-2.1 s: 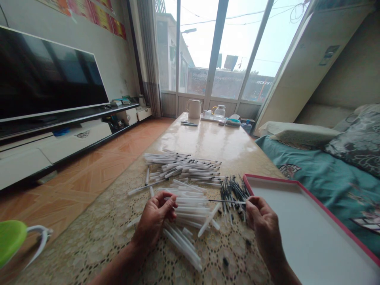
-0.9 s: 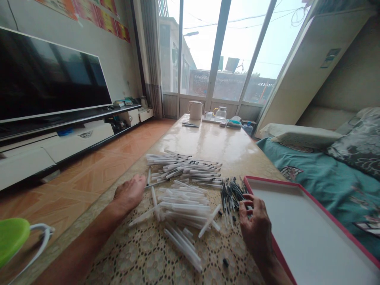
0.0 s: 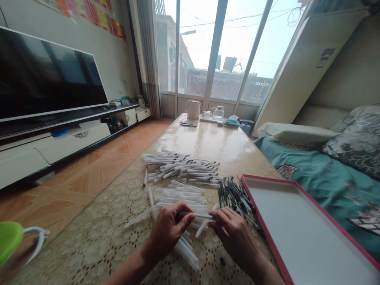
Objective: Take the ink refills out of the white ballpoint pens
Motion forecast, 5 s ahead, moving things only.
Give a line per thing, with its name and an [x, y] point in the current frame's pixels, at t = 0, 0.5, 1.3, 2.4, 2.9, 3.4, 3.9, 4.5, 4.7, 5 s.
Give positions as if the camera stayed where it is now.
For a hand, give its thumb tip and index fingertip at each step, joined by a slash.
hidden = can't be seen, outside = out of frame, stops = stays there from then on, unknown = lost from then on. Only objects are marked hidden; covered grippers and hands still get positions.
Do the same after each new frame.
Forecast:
white ballpoint pen: [199, 215] [201, 230] [200, 225] [202, 214] [193, 207] stops
left hand: [195, 215]/[192, 221] [196, 230]/[190, 236] [195, 216]/[183, 234] [191, 214]/[191, 206] [185, 204]/[184, 204] stops
right hand: [210, 222]/[210, 218] [206, 234]/[211, 245] [204, 232]/[212, 240] [210, 223]/[210, 231] [221, 212]/[219, 228] [216, 217]/[216, 225] [217, 215]/[215, 218] [217, 215]/[217, 227] [214, 216]/[213, 216] [215, 216]/[213, 217]

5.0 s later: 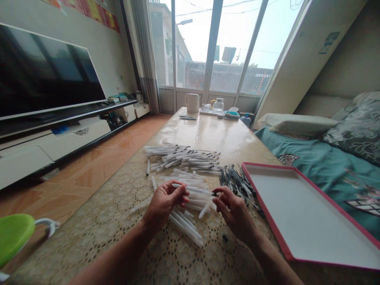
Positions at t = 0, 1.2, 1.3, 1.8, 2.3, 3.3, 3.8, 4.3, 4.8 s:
white ballpoint pen: [194, 190] [194, 191] [194, 191] [192, 190] [166, 178] [170, 179] hidden hidden hidden
white ballpoint pen: hidden hidden hidden hidden hidden [202, 168] [205, 164] [200, 204] [199, 209]
left hand: [187, 187]/[185, 188] [188, 187]/[185, 188] [188, 187]/[185, 188] [186, 187]/[184, 188] [172, 177]/[170, 176] [176, 180]/[175, 176] [180, 183]/[179, 181] [196, 206]/[199, 199] [195, 208]/[191, 217]
right hand: [216, 199]/[214, 200] [215, 196]/[212, 202] [216, 195]/[213, 204] [213, 198]/[216, 202] [247, 187]/[250, 189] [216, 174]/[211, 174] [216, 164]/[213, 164] [212, 211]/[210, 214] [206, 214]/[212, 225]

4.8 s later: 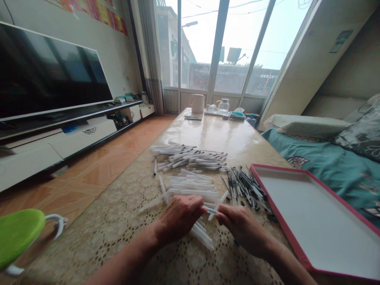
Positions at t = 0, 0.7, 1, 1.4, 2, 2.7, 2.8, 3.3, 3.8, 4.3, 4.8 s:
white ballpoint pen: [209, 210] [234, 194] [226, 196] [213, 205] [204, 195] stops
left hand: [205, 209]/[201, 218] [177, 172]/[173, 189] [176, 175]/[174, 166] [213, 207]/[212, 200] [198, 189]/[195, 191] stops
right hand: [216, 215]/[223, 227] [237, 200]/[241, 207] [227, 202]/[227, 207] [216, 210]/[220, 219] [228, 199]/[228, 213] [228, 198]/[227, 210] [229, 197]/[227, 210] [227, 200]/[225, 208] [226, 201]/[223, 199] [227, 198]/[225, 206] [226, 200]/[223, 202]

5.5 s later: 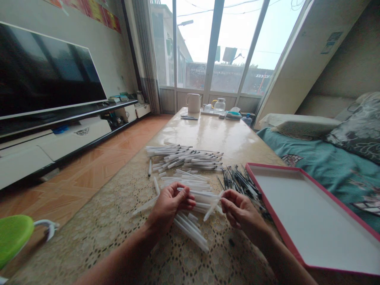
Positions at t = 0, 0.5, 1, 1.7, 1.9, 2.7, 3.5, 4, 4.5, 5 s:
white ballpoint pen: [199, 193] [156, 176] [167, 176] hidden hidden hidden hidden hidden hidden hidden
thin black ink refill: hidden [252, 184] [241, 180] hidden hidden hidden hidden hidden hidden hidden
white ballpoint pen: hidden hidden hidden [203, 170] [204, 171] [208, 209] [221, 194] [207, 205] [200, 193] [199, 194]
left hand: [192, 188]/[187, 191] [164, 174]/[160, 171] [172, 177]/[168, 172] [174, 178]/[171, 175] [178, 180]/[177, 178] [201, 209]/[203, 213] [176, 178]/[174, 172] [207, 208]/[206, 202] [193, 191]/[191, 191] [193, 190]/[189, 192]
right hand: [222, 198]/[224, 204] [254, 185]/[258, 183] [245, 184]/[244, 186] [211, 171]/[209, 170] [217, 174]/[215, 174] [215, 214]/[221, 227] [222, 198]/[229, 206] [212, 212]/[217, 219] [225, 196]/[223, 209] [221, 197]/[220, 204]

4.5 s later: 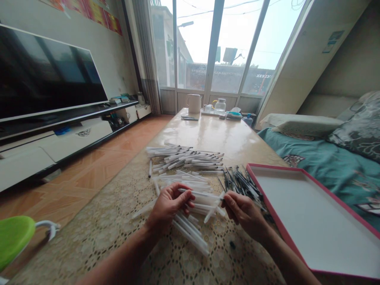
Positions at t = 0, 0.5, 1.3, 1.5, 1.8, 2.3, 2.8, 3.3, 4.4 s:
white ballpoint pen: [201, 195] [200, 195] [200, 194] [200, 195] [200, 195] [200, 194] [200, 195] [200, 194] [172, 178]
left hand: [193, 192]/[191, 192] [193, 191]/[190, 193] [194, 192]/[190, 193] [193, 192]/[190, 193] [194, 192]/[190, 193] [193, 192]/[190, 193] [193, 192]/[190, 193] [192, 191]/[189, 192] [177, 181]/[173, 174]
right hand: [225, 197]/[224, 210] [222, 198]/[221, 206] [223, 198]/[222, 203] [223, 197]/[222, 206] [223, 199]/[221, 206] [222, 199]/[220, 204] [222, 198]/[219, 205] [222, 196]/[224, 201] [221, 182]/[218, 182]

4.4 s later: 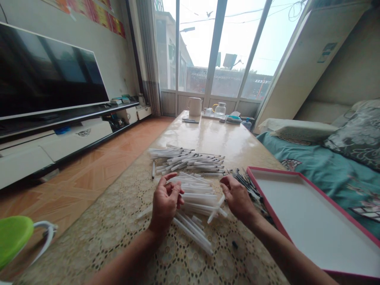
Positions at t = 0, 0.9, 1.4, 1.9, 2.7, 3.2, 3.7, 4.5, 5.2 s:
white ballpoint pen: hidden [208, 168] [206, 204] [206, 207] [207, 207] [207, 205] [207, 205] [213, 203] [201, 193]
left hand: [182, 182]/[177, 175] [191, 187]/[189, 188] [201, 201]/[201, 204] [201, 199]/[194, 217] [205, 201]/[197, 217] [203, 193]/[200, 211] unknown
right hand: [223, 184]/[220, 184] [221, 174]/[218, 174] [218, 209]/[215, 211] [214, 213]/[222, 221] [212, 211]/[218, 220] [213, 207]/[220, 214] [219, 206]/[226, 214] [216, 208]/[216, 214] [225, 199]/[226, 214]

